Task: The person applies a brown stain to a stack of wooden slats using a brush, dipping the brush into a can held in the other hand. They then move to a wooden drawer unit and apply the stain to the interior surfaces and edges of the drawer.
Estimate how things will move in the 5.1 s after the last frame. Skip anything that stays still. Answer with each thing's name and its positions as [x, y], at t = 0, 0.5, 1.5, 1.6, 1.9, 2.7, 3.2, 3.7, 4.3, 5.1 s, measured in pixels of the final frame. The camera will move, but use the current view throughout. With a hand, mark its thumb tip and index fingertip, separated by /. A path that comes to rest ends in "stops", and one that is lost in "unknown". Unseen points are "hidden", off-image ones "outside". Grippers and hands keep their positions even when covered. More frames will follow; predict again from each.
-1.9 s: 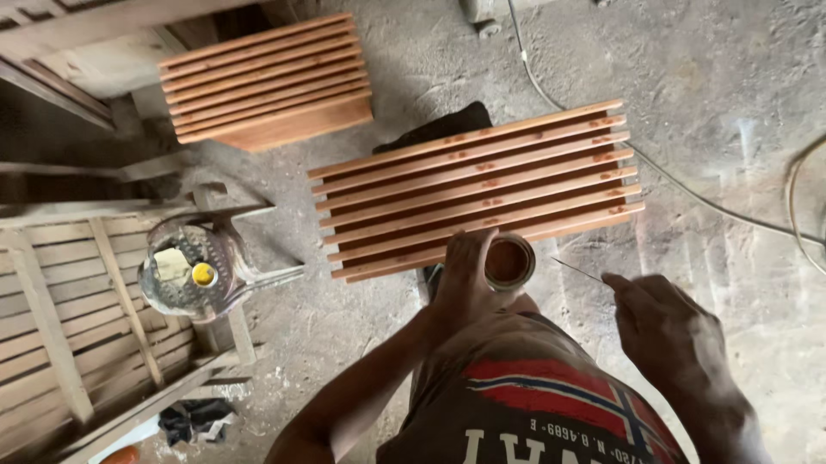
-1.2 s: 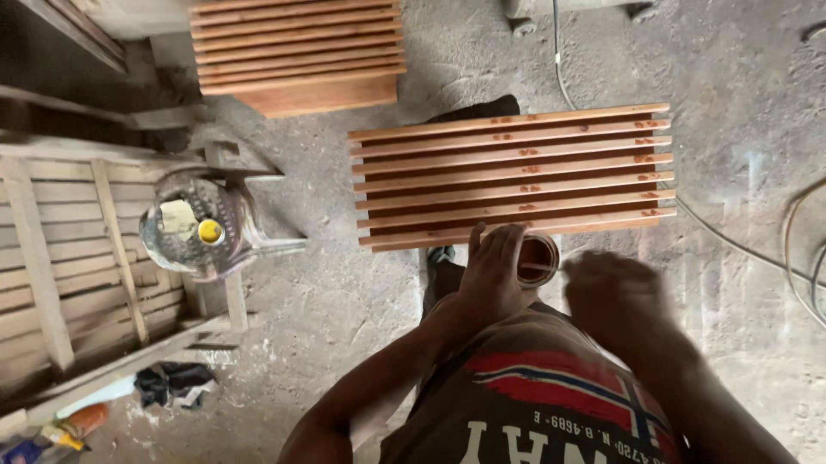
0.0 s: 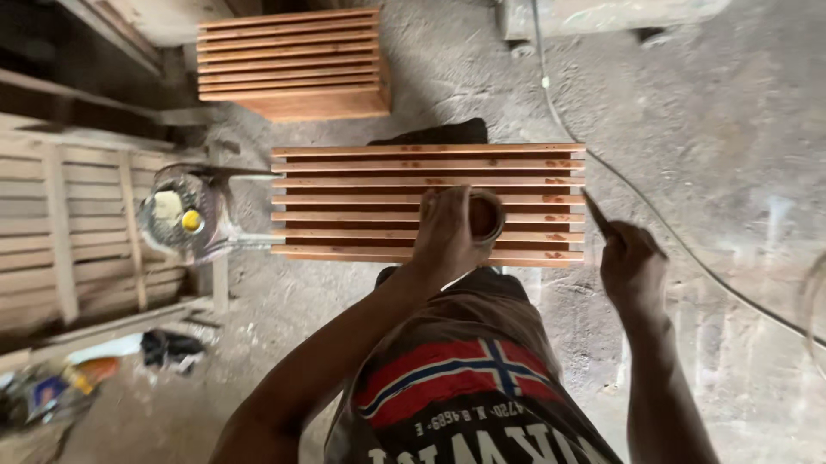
open can of brown stain: [481, 218] [496, 195] [496, 192] [497, 193] [497, 192] [498, 192] [498, 192] [496, 192] [490, 196] [227, 235]
thin knife-like applicator: [599, 217] [591, 161] [588, 157] [579, 155] [581, 155] [584, 158] [566, 152] [563, 155] [583, 164] [446, 271]
left hand: [489, 245]/[469, 186] [511, 227]/[475, 163] [515, 224]/[479, 163] [516, 225]/[477, 162] [516, 224]/[479, 163] [515, 224]/[478, 162] [516, 225]/[479, 161] [514, 226]/[478, 164] [505, 225]/[480, 167] [238, 250]/[197, 207]
right hand: [616, 234]/[609, 224] [599, 170]/[588, 160] [604, 165]/[589, 150] [602, 169]/[589, 158] [600, 165]/[586, 156] [603, 159]/[587, 154] [589, 162]/[565, 147] [586, 171]/[568, 156] [606, 180]/[596, 180] [450, 290]/[454, 282]

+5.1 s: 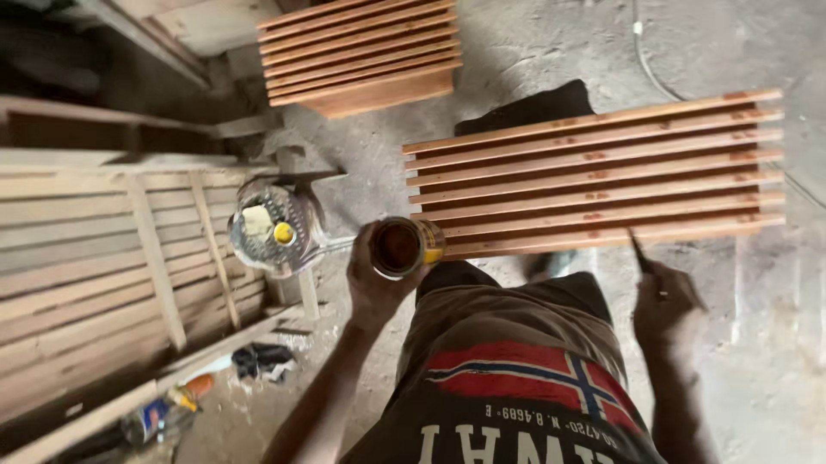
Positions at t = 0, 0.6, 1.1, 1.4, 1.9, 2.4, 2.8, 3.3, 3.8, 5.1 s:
open can of brown stain: [401, 247] [427, 207] [431, 189] [427, 193] [428, 195] [428, 193] [425, 187] [430, 193] [430, 193] [452, 232]
thin knife-like applicator: [640, 254] [563, 287] [480, 276] [480, 257] [465, 271] [469, 276] [475, 285] [472, 304] [471, 298] [569, 346]
left hand: [427, 263]/[381, 222] [445, 232]/[410, 178] [427, 222]/[426, 154] [425, 223]/[422, 153] [423, 219]/[421, 154] [419, 221]/[423, 160] [403, 196]/[418, 158] [459, 144]/[449, 147] [428, 143]/[423, 144] [471, 262]/[451, 212]
right hand: [653, 273]/[654, 265] [579, 308]/[574, 290] [480, 290]/[483, 274] [476, 281]/[481, 263] [469, 280]/[466, 271] [461, 303]/[466, 290] [466, 303]/[464, 296] [465, 320]/[464, 312] [466, 314]/[468, 307] [565, 361]/[567, 350]

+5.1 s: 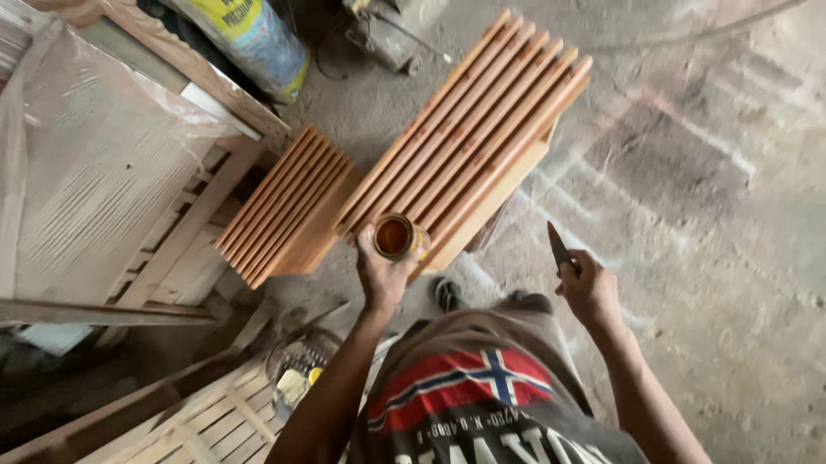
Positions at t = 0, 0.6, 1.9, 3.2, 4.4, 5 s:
open can of brown stain: [395, 237] [455, 178] [474, 167] [482, 169] [492, 168] [481, 169]
thin knife-like applicator: [560, 249] [591, 120] [598, 93] [600, 106] [508, 151] [518, 171]
left hand: [421, 244]/[375, 221] [482, 191]/[434, 154] [501, 178]/[448, 141] [509, 180]/[457, 141] [500, 183]/[472, 139] [493, 183]/[455, 142]
right hand: [567, 262]/[564, 254] [603, 136]/[597, 126] [601, 107]/[593, 85] [615, 109]/[602, 100] [537, 143]/[525, 145] [557, 157]/[548, 151]

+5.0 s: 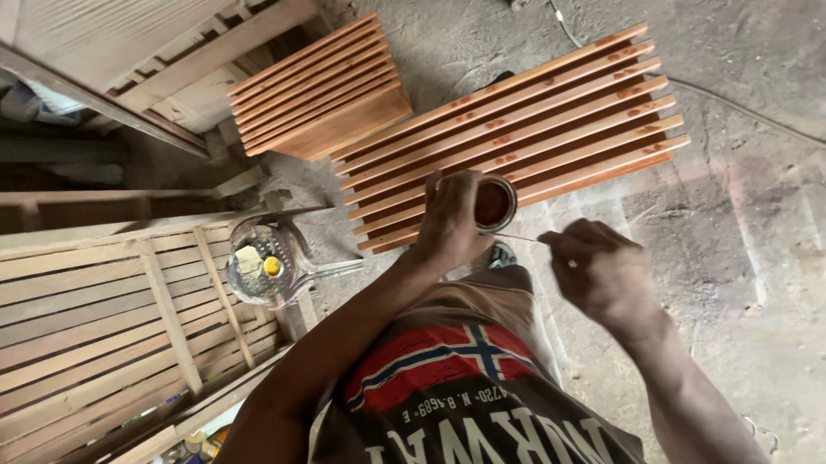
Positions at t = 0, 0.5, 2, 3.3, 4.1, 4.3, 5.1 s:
open can of brown stain: [492, 204] [450, 179] [442, 164] [442, 164] [438, 164] [439, 164] [370, 208]
thin knife-like applicator: [519, 237] [580, 217] [448, 256] [553, 226] [576, 224] [515, 239] [461, 257]
left hand: [494, 226]/[478, 173] [471, 205]/[433, 155] [449, 193]/[428, 133] [458, 191]/[425, 130] [453, 194]/[426, 134] [451, 190]/[428, 133] [382, 232]/[357, 182]
right hand: [562, 250]/[558, 237] [600, 238]/[592, 222] [455, 272]/[459, 258] [571, 245]/[551, 226] [572, 238]/[574, 235] [512, 261]/[522, 240] [457, 266]/[464, 262]

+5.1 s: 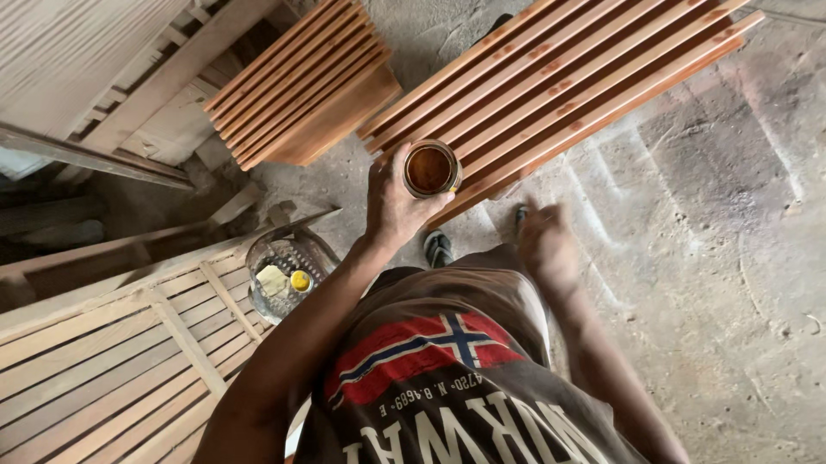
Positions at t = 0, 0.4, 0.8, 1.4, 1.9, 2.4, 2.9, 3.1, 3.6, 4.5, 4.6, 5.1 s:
open can of brown stain: [430, 170] [419, 181] [426, 196] [427, 191] [426, 180] [420, 179] stops
thin knife-like applicator: [530, 206] [512, 240] [443, 210] [429, 220] [467, 244] [451, 221] [463, 234] [459, 235] [450, 246] [486, 230] [457, 241] [452, 243]
left hand: [448, 194]/[409, 143] [438, 207]/[393, 157] [445, 224]/[404, 169] [443, 219]/[397, 165] [443, 212]/[396, 151] [435, 211]/[391, 151] stops
right hand: [530, 216]/[534, 211] [514, 259]/[502, 237] [463, 232]/[462, 222] [441, 227]/[441, 221] [492, 250]/[479, 246] [474, 221]/[451, 223] [481, 255]/[473, 240] [469, 252]/[466, 240] [458, 265]/[450, 250] [489, 240]/[482, 226] [466, 255]/[461, 238] [475, 262]/[473, 263]

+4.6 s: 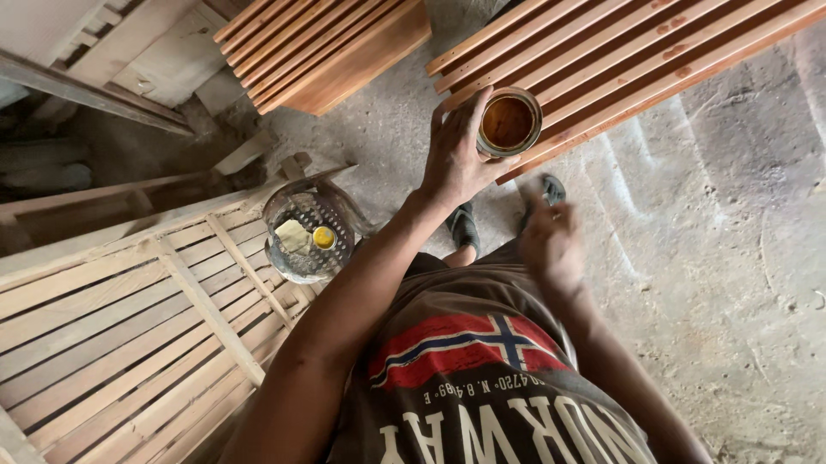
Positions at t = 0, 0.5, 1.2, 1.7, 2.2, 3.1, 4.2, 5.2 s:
open can of brown stain: [508, 122] [507, 121] [508, 122] [508, 123] [506, 123] [499, 124] [471, 116] [474, 117]
thin knife-like applicator: [530, 196] [524, 198] [563, 193] [592, 189] [592, 185] [622, 162] [519, 195] [526, 182]
left hand: [515, 161]/[485, 85] [515, 158]/[482, 85] [514, 160]/[482, 87] [514, 161]/[484, 88] [513, 160]/[482, 87] [518, 158]/[475, 98] [476, 150]/[447, 77] [479, 149]/[449, 81]
right hand: [541, 212]/[533, 194] [549, 220]/[545, 220] [571, 209]/[565, 219] [593, 197]/[585, 205] [593, 198]/[587, 177] [644, 187]/[635, 170] [527, 215]/[525, 193] [538, 209]/[535, 184]

